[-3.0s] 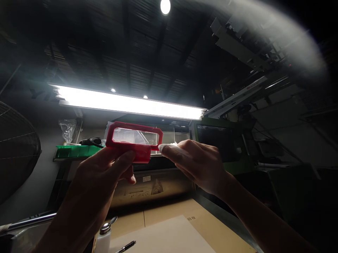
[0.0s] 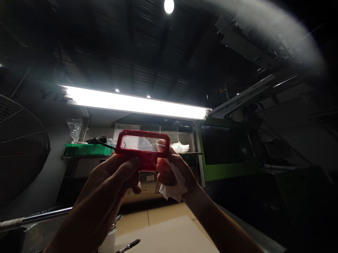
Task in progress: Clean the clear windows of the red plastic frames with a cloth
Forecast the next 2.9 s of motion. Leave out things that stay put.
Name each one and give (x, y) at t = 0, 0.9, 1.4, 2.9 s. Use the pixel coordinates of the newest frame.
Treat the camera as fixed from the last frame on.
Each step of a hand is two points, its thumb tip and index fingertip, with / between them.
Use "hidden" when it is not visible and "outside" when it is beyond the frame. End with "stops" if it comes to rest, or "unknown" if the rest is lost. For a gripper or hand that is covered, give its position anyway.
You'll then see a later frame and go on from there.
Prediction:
white cloth: (174, 184) (174, 184) (168, 152) (186, 152)
left hand: (143, 160)/(143, 158) (139, 161)/(140, 166) (141, 160)/(142, 160) (140, 161)/(138, 161)
right hand: (165, 154)/(157, 152) (169, 152)/(160, 147) (175, 160)/(160, 152) (192, 163)/(181, 155)

